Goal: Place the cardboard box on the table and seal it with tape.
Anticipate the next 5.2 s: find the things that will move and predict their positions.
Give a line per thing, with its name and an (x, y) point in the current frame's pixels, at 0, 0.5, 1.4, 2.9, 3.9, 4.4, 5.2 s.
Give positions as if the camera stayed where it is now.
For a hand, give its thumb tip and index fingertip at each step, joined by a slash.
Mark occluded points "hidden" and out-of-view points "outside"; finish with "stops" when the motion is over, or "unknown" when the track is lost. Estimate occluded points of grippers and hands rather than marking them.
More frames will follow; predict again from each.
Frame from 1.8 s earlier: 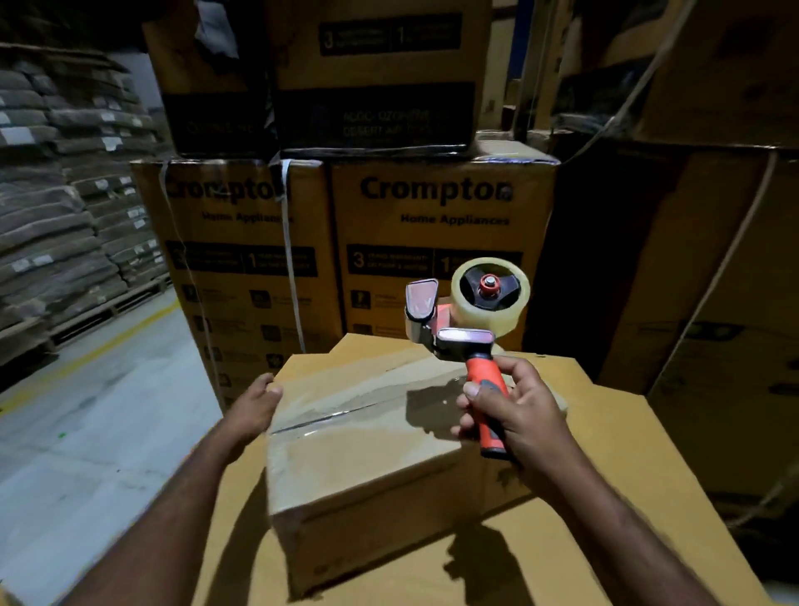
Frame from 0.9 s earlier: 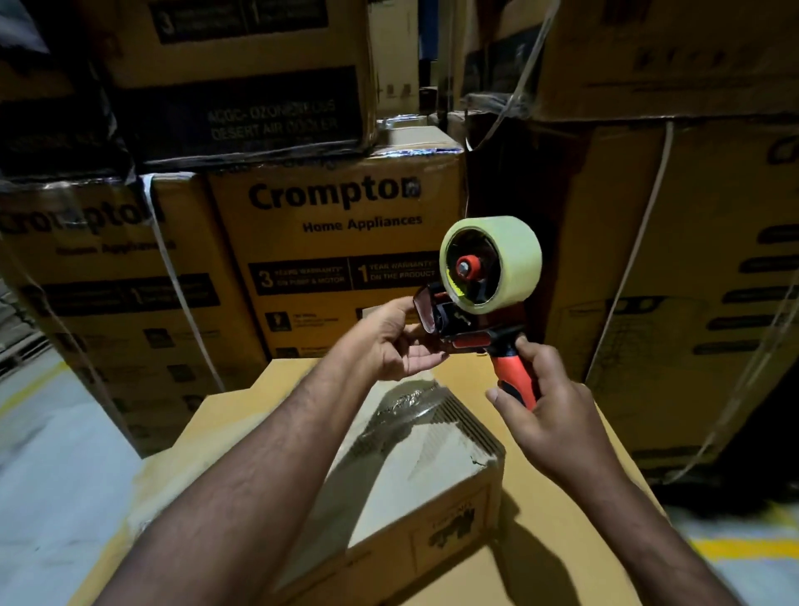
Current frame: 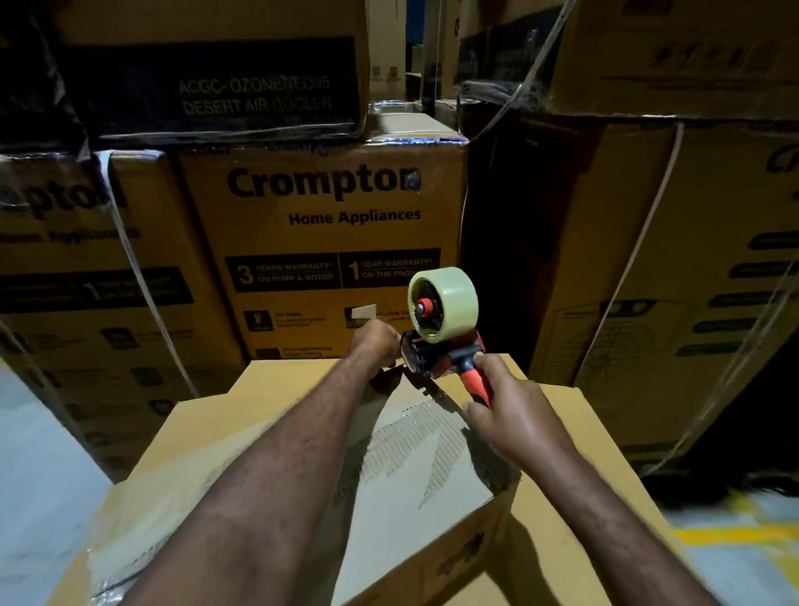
red-handled tape dispenser: (446, 344) (455, 351) (513, 395) (597, 466) (646, 562) (634, 567) (622, 564)
left hand: (391, 344)/(398, 351) (401, 355)/(410, 354) (422, 359)/(419, 352) (494, 422)/(474, 444) (540, 483)/(534, 496) (560, 516)/(554, 505) (564, 539)/(560, 490)
right hand: (464, 399)/(477, 353) (473, 407)/(483, 361) (547, 466)/(546, 415) (628, 559)/(632, 500) outside outside/(667, 600) outside

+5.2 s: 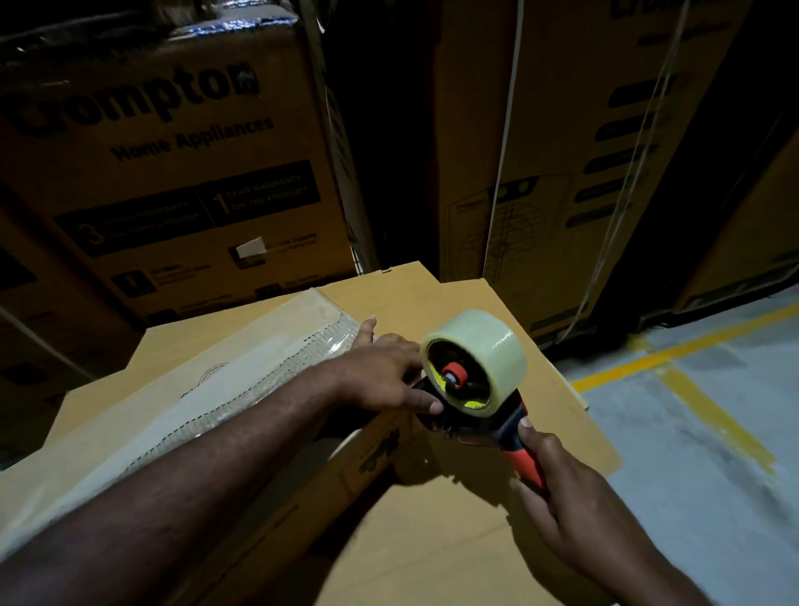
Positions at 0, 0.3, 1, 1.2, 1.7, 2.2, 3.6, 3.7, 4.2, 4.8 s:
red-handled tape dispenser: (474, 400) (486, 410) (470, 424) (495, 396) (424, 354) (372, 352) (364, 351) stops
left hand: (440, 398)/(442, 361) (452, 408)/(449, 369) (438, 420)/(436, 364) (427, 374)/(411, 371) (408, 446)/(398, 440) (399, 437)/(387, 376) (318, 313)/(319, 319) (316, 312)/(316, 319) (306, 315)/(310, 326) (317, 322)/(291, 306)
right hand: (505, 487)/(512, 426) (519, 499)/(522, 430) (503, 506)/(504, 450) (513, 477)/(524, 430) (417, 390)/(426, 376) (378, 386)/(382, 391) (339, 361)/(345, 374) (345, 379)/(351, 390) (376, 434)/(374, 438) (389, 420)/(382, 412)

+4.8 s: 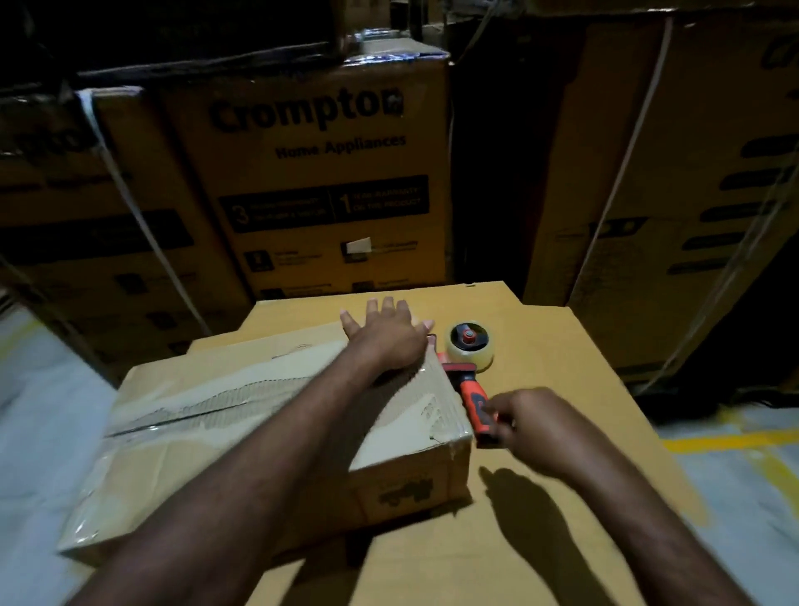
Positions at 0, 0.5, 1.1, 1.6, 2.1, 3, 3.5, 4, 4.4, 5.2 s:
cardboard box with torn, pale top: (275, 431) (275, 431) (275, 431) (275, 431) (275, 431) (255, 437) (250, 443) (214, 457) (168, 424) outside
left hand: (427, 317)/(402, 300) (333, 403)/(326, 364) (135, 427)/(126, 398) (119, 441)/(116, 416) (72, 516)/(74, 479) (94, 483)/(72, 456) (181, 413)/(115, 401) (187, 474)/(147, 442) (100, 427)/(126, 368) outside
right hand: (488, 418)/(479, 410) (381, 364)/(389, 369) (380, 371)/(385, 367) (110, 410)/(120, 408) (114, 403)/(130, 392) (297, 337)/(326, 344) (308, 335)/(327, 329) (320, 402)/(312, 379) (289, 393)/(306, 329) outside

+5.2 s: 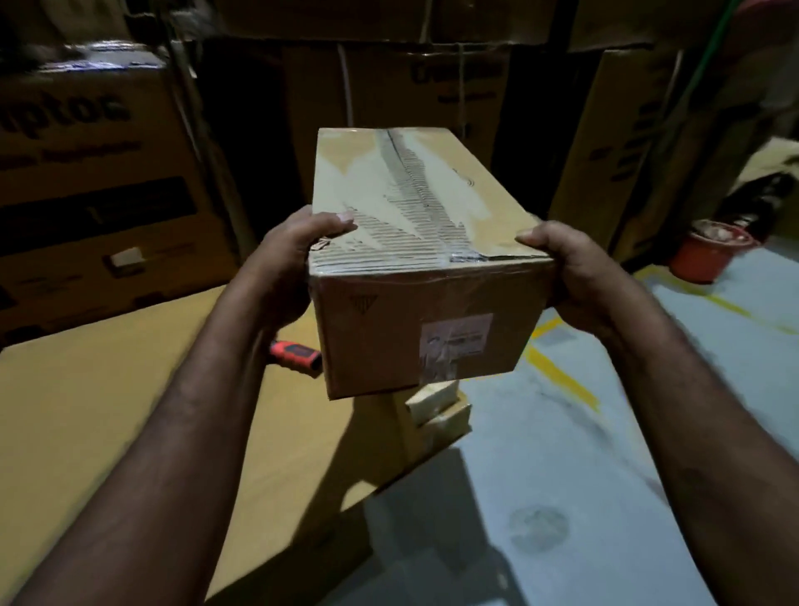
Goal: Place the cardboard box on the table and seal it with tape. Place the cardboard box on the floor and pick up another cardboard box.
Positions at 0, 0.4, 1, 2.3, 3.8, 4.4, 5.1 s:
cardboard box with torn, pale top: (422, 250) (513, 260) (463, 289) (420, 340) (428, 325) stops
left hand: (354, 225)/(361, 220) (467, 265)/(458, 256) (449, 308)/(437, 304) (429, 374)/(403, 363) (405, 392)/(373, 393) outside outside
right hand: (519, 240)/(503, 249) (589, 276)/(561, 251) (523, 303)/(500, 285) (451, 354)/(434, 342) (395, 363)/(377, 375) outside outside

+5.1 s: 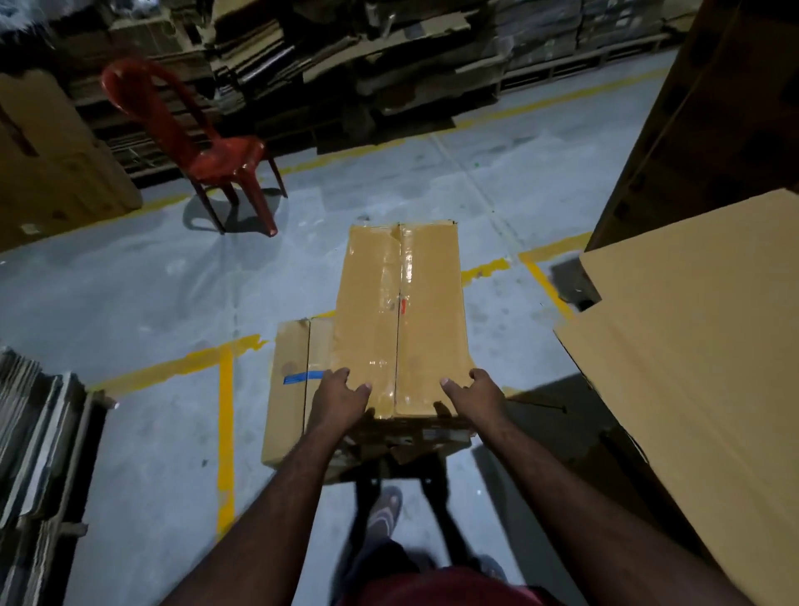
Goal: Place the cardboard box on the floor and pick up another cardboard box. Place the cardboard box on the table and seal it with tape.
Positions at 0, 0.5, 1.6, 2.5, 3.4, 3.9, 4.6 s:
brown cardboard box with red mark: (399, 325) (403, 325) (695, 69) outside outside outside outside
left hand: (368, 383)/(345, 370) (356, 350)/(334, 354) (540, 42)/(526, 9) outside outside outside outside
right hand: (440, 377)/(469, 373) (436, 377)/(449, 367) (584, 182)/outside outside outside unknown

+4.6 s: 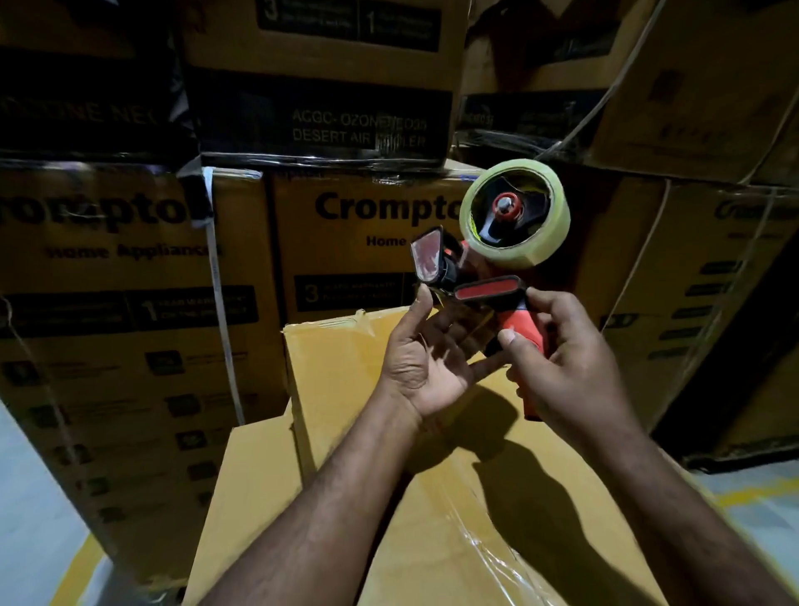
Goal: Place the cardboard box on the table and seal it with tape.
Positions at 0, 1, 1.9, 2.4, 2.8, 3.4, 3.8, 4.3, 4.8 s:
red-handled tape dispenser: (497, 269) (498, 284) (403, 314) (393, 314) (388, 316) (407, 343) (434, 372) (479, 435) (501, 448)
left hand: (440, 289)/(485, 307) (432, 346)/(449, 341) (364, 303)/(364, 300) (362, 306)/(365, 306) (357, 310)/(349, 298) (371, 313)/(360, 330) (401, 357)/(401, 333) (404, 362)/(402, 339) (466, 576)/(440, 496)
right hand: (503, 333)/(525, 288) (525, 359)/(540, 306) (415, 363)/(427, 324) (404, 362)/(418, 308) (397, 365)/(408, 312) (425, 389)/(431, 329) (450, 429)/(460, 359) (496, 516)/(508, 417) (525, 538)/(531, 437)

